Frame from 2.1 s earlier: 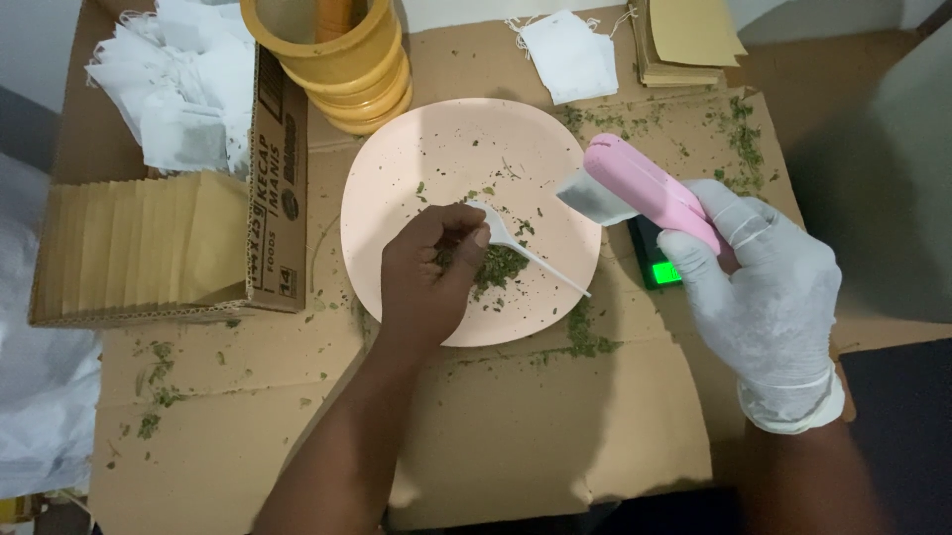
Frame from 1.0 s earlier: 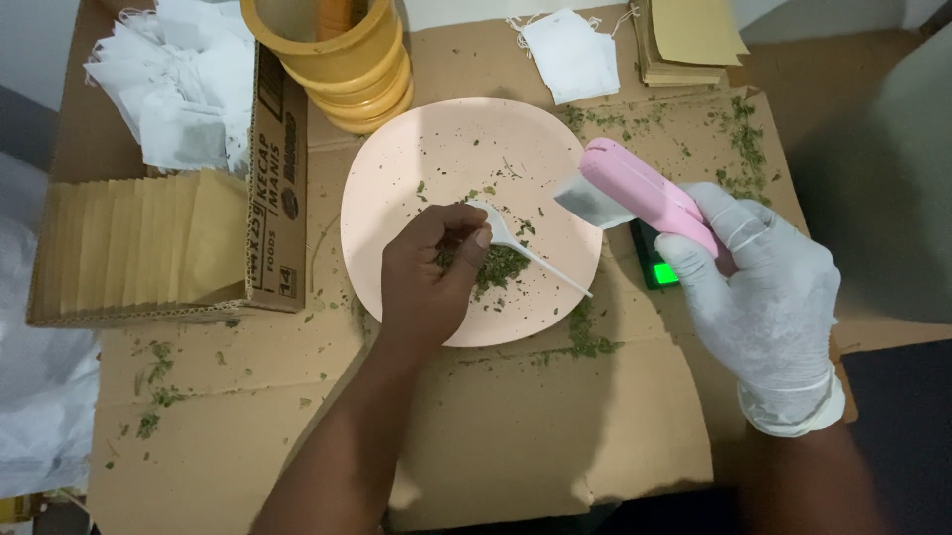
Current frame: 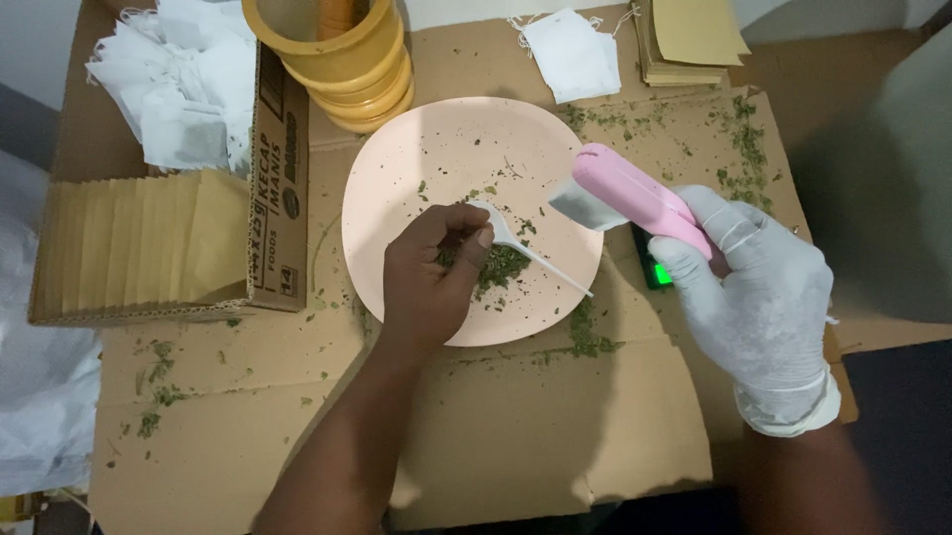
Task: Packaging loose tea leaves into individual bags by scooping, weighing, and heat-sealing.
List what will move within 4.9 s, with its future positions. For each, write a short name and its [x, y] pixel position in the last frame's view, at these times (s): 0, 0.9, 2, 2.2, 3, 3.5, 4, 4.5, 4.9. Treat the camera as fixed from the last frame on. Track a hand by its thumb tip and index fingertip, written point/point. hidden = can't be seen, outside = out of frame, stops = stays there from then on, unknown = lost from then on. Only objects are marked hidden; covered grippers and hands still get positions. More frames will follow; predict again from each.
pink mini heat sealer: [662, 210] [582, 259] [724, 175] [739, 178] [721, 194] stops
filled white tea bag: [589, 204] [512, 264] [503, 232] [494, 227] [512, 234] [507, 253] [502, 258] [499, 255] [454, 301]
left hand: [483, 232]/[486, 223] [509, 261]/[512, 257] [490, 235]/[494, 239] [482, 232]/[489, 219] [499, 235]/[499, 240] [492, 236]/[486, 218] [481, 230]/[482, 217] [475, 227]/[477, 217] [433, 278]/[433, 269]
right hand: [657, 231]/[674, 199] [584, 276]/[595, 234] [718, 196]/[730, 170] [724, 191]/[750, 177] [534, 274]/[539, 251] [534, 280]/[535, 273] [529, 285]/[527, 277] [531, 284]/[525, 274] [584, 253]/[571, 244]

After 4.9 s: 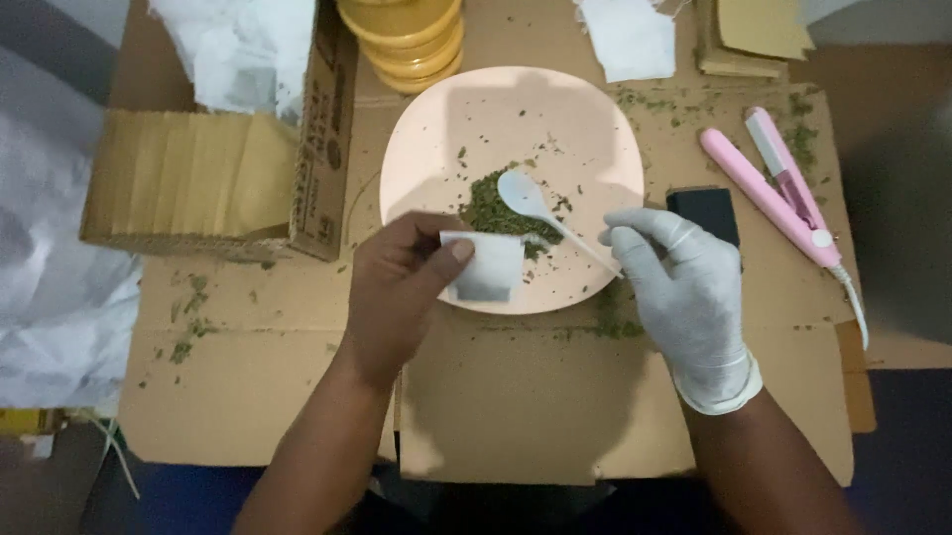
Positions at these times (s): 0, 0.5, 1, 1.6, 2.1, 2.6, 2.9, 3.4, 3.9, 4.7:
filled white tea bag: [482, 267] [450, 300] stops
brown kraft paper pouch: [763, 19] [763, 19] [763, 19] outside outside [447, 154] [444, 164] [453, 169] [465, 181] [464, 197]
left hand: [467, 240]/[467, 233] [428, 282]/[424, 268] [410, 217]/[406, 198] [451, 129]/[448, 109] [441, 132]/[440, 109] [439, 173]/[419, 107] [422, 156]/[421, 108] [442, 132]/[457, 93] [452, 149]/[464, 115] [452, 162]/[466, 133]
right hand: [618, 232]/[606, 221] [606, 240]/[598, 230] [753, 139]/[763, 117] [750, 47]/[730, 43] outside [519, 138]/[514, 76] [497, 190]/[507, 123] [498, 185]/[489, 164] [502, 208]/[492, 181] [503, 217]/[492, 198]

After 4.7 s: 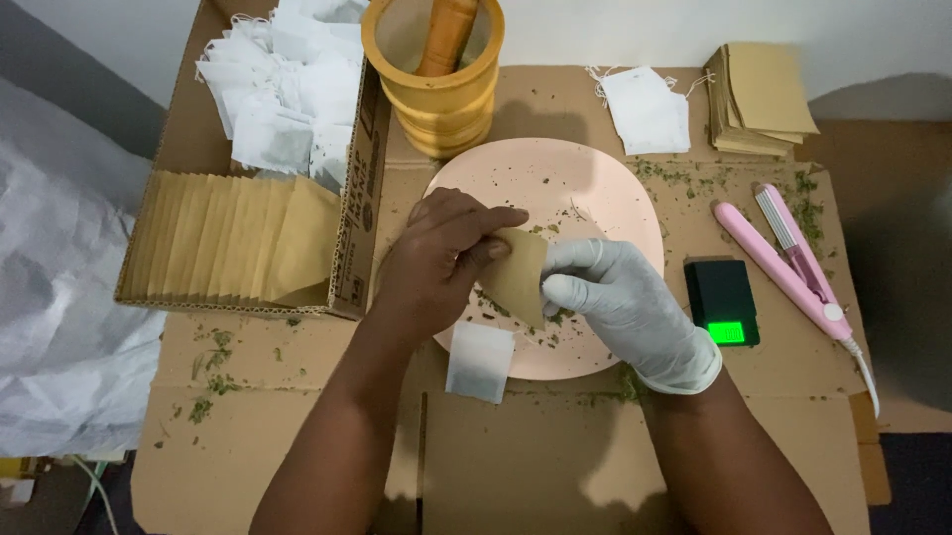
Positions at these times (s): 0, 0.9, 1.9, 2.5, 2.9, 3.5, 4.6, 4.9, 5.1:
brown kraft paper pouch: [512, 270] [517, 275] [516, 275] [508, 253] [516, 215] [528, 213] [544, 218] stops
left hand: [505, 240]/[518, 213] [508, 241]/[525, 217] [511, 246]/[524, 219] [496, 222]/[499, 199] [485, 219]/[485, 220] [519, 239]/[520, 249] [552, 274]/[541, 233] [538, 266]/[534, 240] [538, 267]/[533, 235]
right hand: [544, 287]/[532, 266] [552, 271]/[537, 273] [542, 288]/[533, 271] [533, 274]/[525, 244] [598, 224]/[599, 184] [588, 238]/[578, 190] [561, 253]/[569, 212] stops

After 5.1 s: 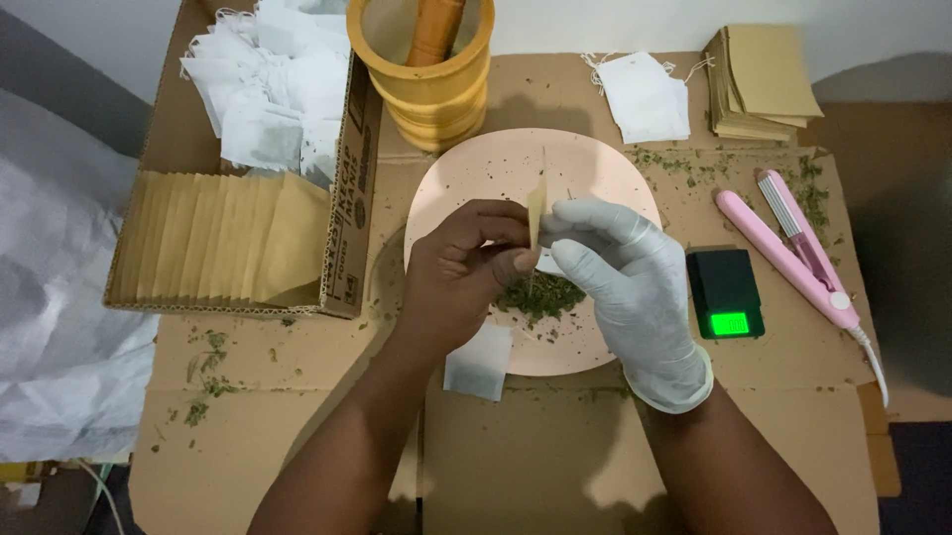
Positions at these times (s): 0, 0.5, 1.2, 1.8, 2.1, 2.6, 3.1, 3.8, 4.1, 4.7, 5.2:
brown kraft paper pouch: [537, 213] [535, 210] [525, 216] [494, 217] [506, 231] [500, 230] [488, 220] [509, 216] [514, 217] [518, 218] [524, 230]
left hand: [532, 262]/[527, 229] [531, 267]/[530, 234] [530, 259]/[523, 232] [529, 254]/[519, 248] [527, 256]/[522, 255] [522, 248]/[519, 241] [524, 248]/[526, 265] [487, 218]/[435, 151] [478, 217]/[440, 150] [468, 212]/[454, 162] [444, 207]/[475, 201]
right hand: [553, 247]/[562, 208] [543, 262]/[559, 214] [520, 274]/[544, 214] [553, 245]/[547, 216] [569, 244]/[551, 221] [551, 244]/[527, 239] [545, 241]/[535, 231] [583, 226]/[589, 224] [560, 239]/[576, 222] [549, 237]/[544, 205] [559, 240]/[538, 212]

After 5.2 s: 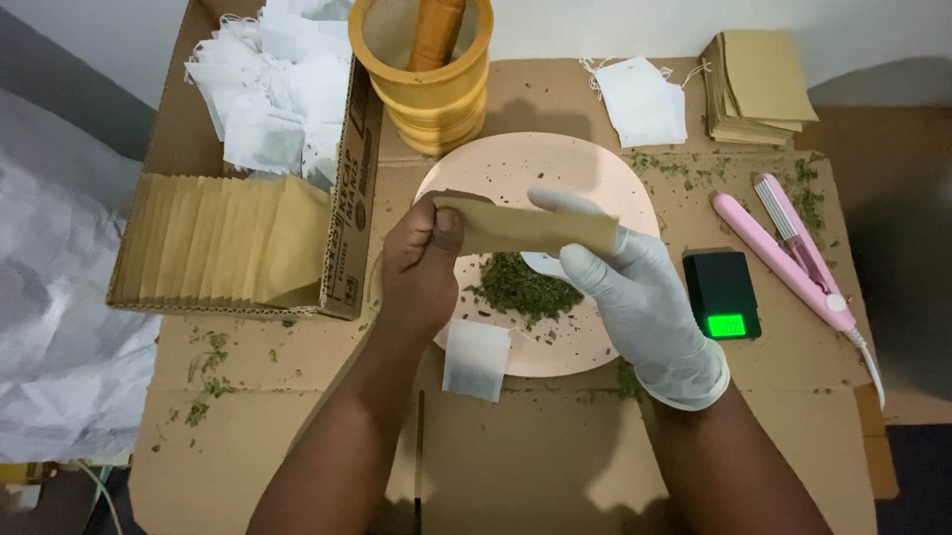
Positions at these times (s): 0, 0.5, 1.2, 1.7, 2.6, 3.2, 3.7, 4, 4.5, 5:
brown kraft paper pouch: [524, 229] [524, 231] [455, 233] [451, 234] [478, 238] [481, 246] [495, 254] [494, 252] [511, 251] [495, 272]
left hand: [444, 207]/[475, 200] [463, 200]/[470, 156] [415, 207]/[402, 161] [401, 207]/[402, 167] [432, 208]/[428, 163] [416, 216]/[440, 166] [437, 218]/[462, 177] [450, 217]/[453, 164] [468, 286]/[508, 183] [460, 308]/[510, 214]
right hand: [558, 239]/[537, 211] [544, 250]/[539, 213] [503, 270]/[502, 255] [507, 271]/[498, 257] [520, 272]/[525, 277] [520, 273]/[495, 263] [511, 282]/[523, 252] [507, 282]/[517, 258] [566, 277]/[531, 245] [540, 277]/[554, 314]

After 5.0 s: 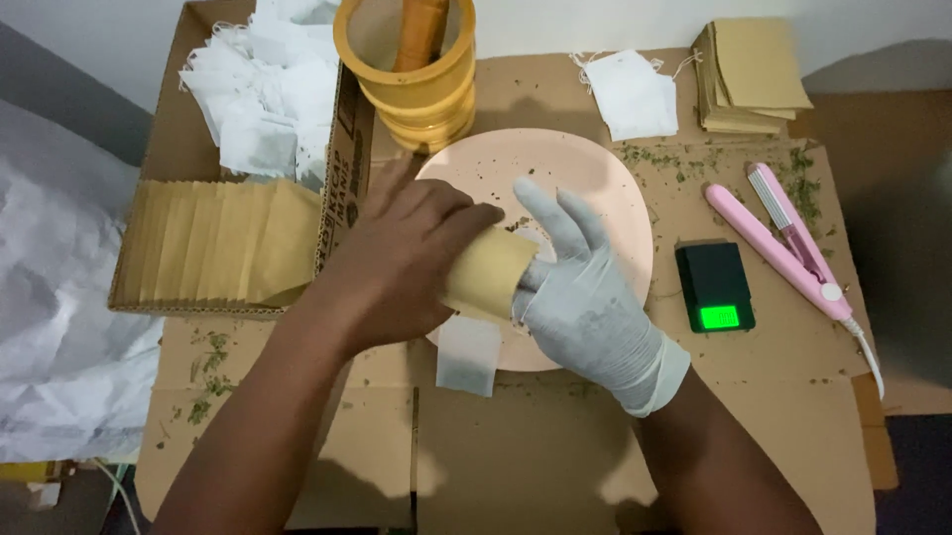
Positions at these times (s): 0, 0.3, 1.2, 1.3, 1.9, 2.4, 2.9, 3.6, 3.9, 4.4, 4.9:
filled white tea bag: [469, 355] [469, 355] [469, 355] [469, 355] [454, 354] [501, 310] [541, 243] [539, 240] [528, 241] [511, 255] [513, 261]
brown kraft paper pouch: [482, 269] [482, 277] [458, 262] [448, 254] [439, 249] [439, 247] [460, 252] [467, 254] [468, 254] [474, 258] [483, 262]
left hand: [450, 305]/[495, 211] [448, 301]/[507, 227] [459, 291]/[475, 217] [458, 280]/[461, 208] [465, 279]/[446, 202] [454, 268]/[437, 196] [465, 280]/[459, 200] [470, 291]/[466, 201] [468, 292]/[467, 200] [473, 295]/[472, 203] [477, 297]/[481, 206]
right hand: [527, 272]/[541, 309] [529, 277]/[532, 309] [535, 274]/[484, 288] [540, 261]/[514, 247] [461, 341]/[452, 300] [517, 301]/[518, 296] [578, 225]/[583, 218] [569, 226]/[570, 216] [557, 231]/[560, 222] [532, 251]/[540, 244] [514, 259]/[527, 253]

